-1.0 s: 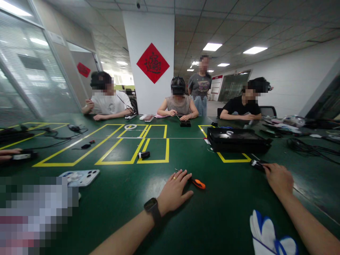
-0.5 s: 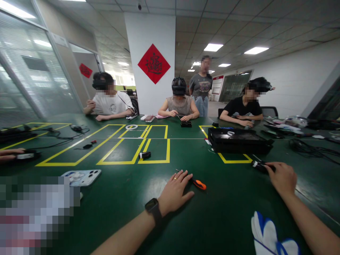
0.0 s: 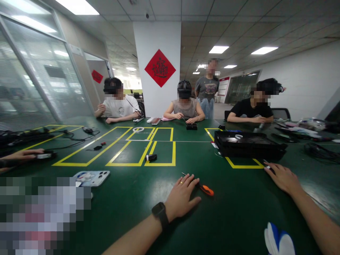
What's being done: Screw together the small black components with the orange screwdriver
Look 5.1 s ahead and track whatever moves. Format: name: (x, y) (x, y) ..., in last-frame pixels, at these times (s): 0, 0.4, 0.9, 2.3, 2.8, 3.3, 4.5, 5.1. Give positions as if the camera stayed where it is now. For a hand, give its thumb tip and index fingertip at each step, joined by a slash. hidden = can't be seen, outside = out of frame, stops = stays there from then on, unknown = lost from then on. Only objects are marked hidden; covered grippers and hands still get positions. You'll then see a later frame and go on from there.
orange and black screwdriver: (203, 188) (203, 188) (193, 179) (195, 179) stops
small black component: (152, 157) (152, 157) (160, 159) (174, 169) (174, 168) (173, 168) (175, 171) (175, 171)
right hand: (266, 169)/(266, 163) (264, 165)/(266, 158) (194, 182)/(194, 182) (196, 178)/(194, 176) (196, 178)/(195, 175) (197, 178)/(194, 175) (199, 176)/(194, 177) (198, 179)/(195, 175)

